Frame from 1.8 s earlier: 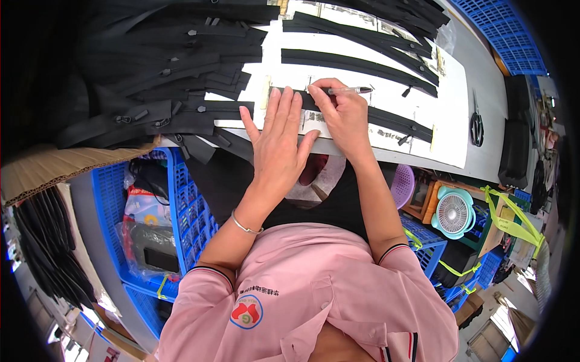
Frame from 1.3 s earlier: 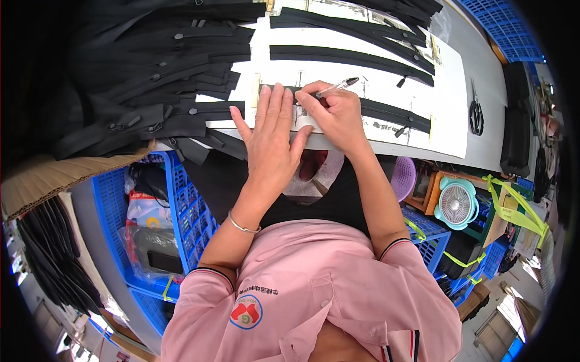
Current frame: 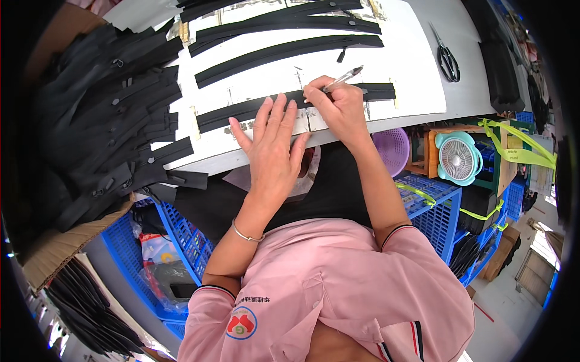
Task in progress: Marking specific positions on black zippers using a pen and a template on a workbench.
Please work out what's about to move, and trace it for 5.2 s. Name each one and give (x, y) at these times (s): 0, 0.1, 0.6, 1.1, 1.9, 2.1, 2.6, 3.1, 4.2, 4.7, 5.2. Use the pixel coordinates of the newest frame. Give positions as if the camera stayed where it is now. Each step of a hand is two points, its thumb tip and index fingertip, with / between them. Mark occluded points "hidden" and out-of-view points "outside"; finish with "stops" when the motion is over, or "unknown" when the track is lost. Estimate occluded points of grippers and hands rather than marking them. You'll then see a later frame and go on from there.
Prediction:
clear pen with black tip: (337, 81) (334, 83) (400, 80) (386, 75) (395, 88) (382, 91) (408, 93) (414, 91) (375, 129) (401, 130) (390, 111)
black zipper: (298, 99) (298, 99) (298, 99) (298, 99) (298, 99) (298, 99) (293, 101) (294, 54) stops
black zipper: (136, 168) (136, 168) (136, 168) (136, 168) (136, 168) (136, 168) (136, 168) (136, 168) (268, 104) (295, 98) (299, 98)
right hand: (310, 88)/(308, 90) (309, 92)/(307, 94) (366, 79)/(358, 82) (364, 75)/(360, 79) (371, 85)/(369, 89) (366, 90)/(365, 95) (377, 89)/(375, 94) (389, 83)/(387, 84) (357, 99)/(358, 84) (387, 108)/(387, 89) (348, 94)/(343, 82)

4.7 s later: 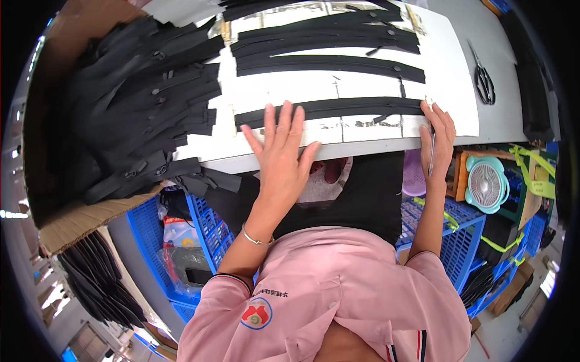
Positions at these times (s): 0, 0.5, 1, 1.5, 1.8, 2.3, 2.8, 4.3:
clear pen with black tip: (432, 149) (422, 130) (306, 93) (299, 100) (290, 105) (376, 87) (363, 89) (418, 92)
left hand: (315, 144)/(300, 112) (289, 144)/(269, 113) (294, 143)/(264, 111) (293, 143)/(265, 112) (291, 144)/(265, 112) (289, 144)/(261, 111) (338, 150)/(326, 114) (388, 113)/(387, 105)
right hand: (421, 126)/(423, 106) (383, 108)/(379, 96) (277, 102)/(280, 99) (275, 113)/(279, 112) (275, 114)/(276, 112) (349, 86)/(345, 91) (344, 90)/(343, 91) (401, 89)/(397, 92)

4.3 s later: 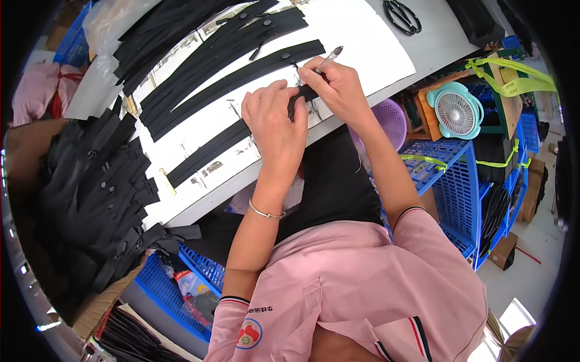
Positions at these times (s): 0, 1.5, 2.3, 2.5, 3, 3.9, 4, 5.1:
clear pen with black tip: (322, 64) (360, 56) (351, 83) (310, 149) (354, 98) (215, 136) (212, 139) (268, 95)
black zipper: hidden hidden (181, 182) (204, 159) (244, 134) stops
left hand: (300, 102)/(295, 95) (191, 232)/(182, 203) (220, 140)/(219, 133) (272, 113)/(270, 102) (240, 174)/(214, 153) (227, 180)/(195, 163) (227, 179)/(193, 163) (225, 182)/(191, 166)
right hand: (302, 72)/(302, 76) (333, 61)/(326, 63) (317, 70)/(311, 59) (290, 125)/(286, 107) (339, 95)/(333, 78) (197, 151)/(202, 146) (196, 152)/(199, 148) (239, 114)/(241, 118)

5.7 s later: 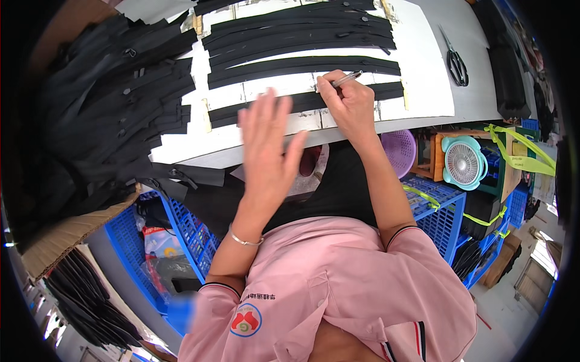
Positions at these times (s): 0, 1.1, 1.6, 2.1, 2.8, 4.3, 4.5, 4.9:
clear pen with black tip: (340, 81) (401, 77) (399, 79) (389, 80) (391, 81) (402, 121) (369, 131) (406, 132)
black zipper: hidden hidden hidden hidden hidden (259, 113) (282, 108) (307, 92)
left hand: (301, 134)/(283, 99) (308, 128)/(305, 104) (343, 113)/(341, 95) (359, 96)/(360, 89) (357, 93)/(360, 86) (319, 92)/(321, 82) (338, 93)/(342, 75) (294, 124)/(292, 100)
right hand: (318, 81)/(321, 85) (371, 74)/(364, 77) (379, 76)/(373, 79) (373, 77)/(371, 79) (373, 86)/(368, 88) (377, 91)/(376, 77) (360, 110)/(365, 94) (398, 109)/(399, 94)

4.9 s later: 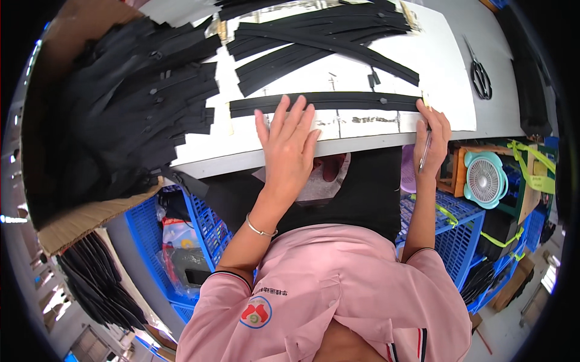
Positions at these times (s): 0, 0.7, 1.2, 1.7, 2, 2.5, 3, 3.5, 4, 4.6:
clear pen with black tip: (426, 145) (434, 130) (304, 96) (301, 99) (296, 104) (374, 91) (366, 90) (361, 94) (427, 94) (415, 91)
left hand: (314, 131)/(312, 108) (291, 146)/(274, 119) (293, 144)/(267, 118) (293, 145)/(265, 118) (293, 146)/(266, 118) (289, 148)/(263, 119) (342, 146)/(327, 113) (338, 143)/(326, 114) (331, 144)/(323, 114) (384, 108)/(385, 99)
right hand: (419, 121)/(420, 106) (414, 106)/(413, 93) (276, 100)/(277, 98) (276, 103)/(276, 99) (274, 112)/(276, 112) (339, 87)/(336, 90) (342, 88)/(341, 90) (341, 98)/(340, 101) (393, 89)/(385, 92) (397, 85)/(393, 90)

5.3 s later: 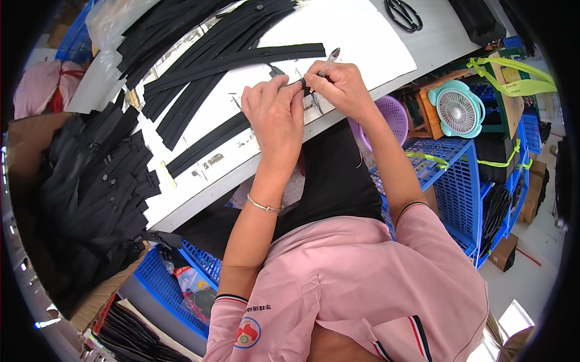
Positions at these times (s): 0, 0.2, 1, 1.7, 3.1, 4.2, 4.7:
clear pen with black tip: (324, 69) (323, 61) (362, 53) (355, 55) (365, 101) (215, 129) (213, 139)
black zipper: (240, 123) (240, 123) (208, 69) (213, 66) stops
black zipper: hidden hidden hidden (151, 230) (238, 128) stops
left hand: (299, 94)/(297, 88) (297, 96)/(295, 87) (238, 124)/(240, 85) (179, 180)/(175, 172) (230, 177)/(205, 158) (232, 174)/(197, 158) (232, 175)/(199, 158)
right hand: (307, 78)/(309, 81) (305, 79)/(309, 82) (335, 57)/(330, 63) (324, 54)/(315, 54) (346, 82)/(338, 68) (197, 142)/(200, 138) (204, 152)/(209, 148)

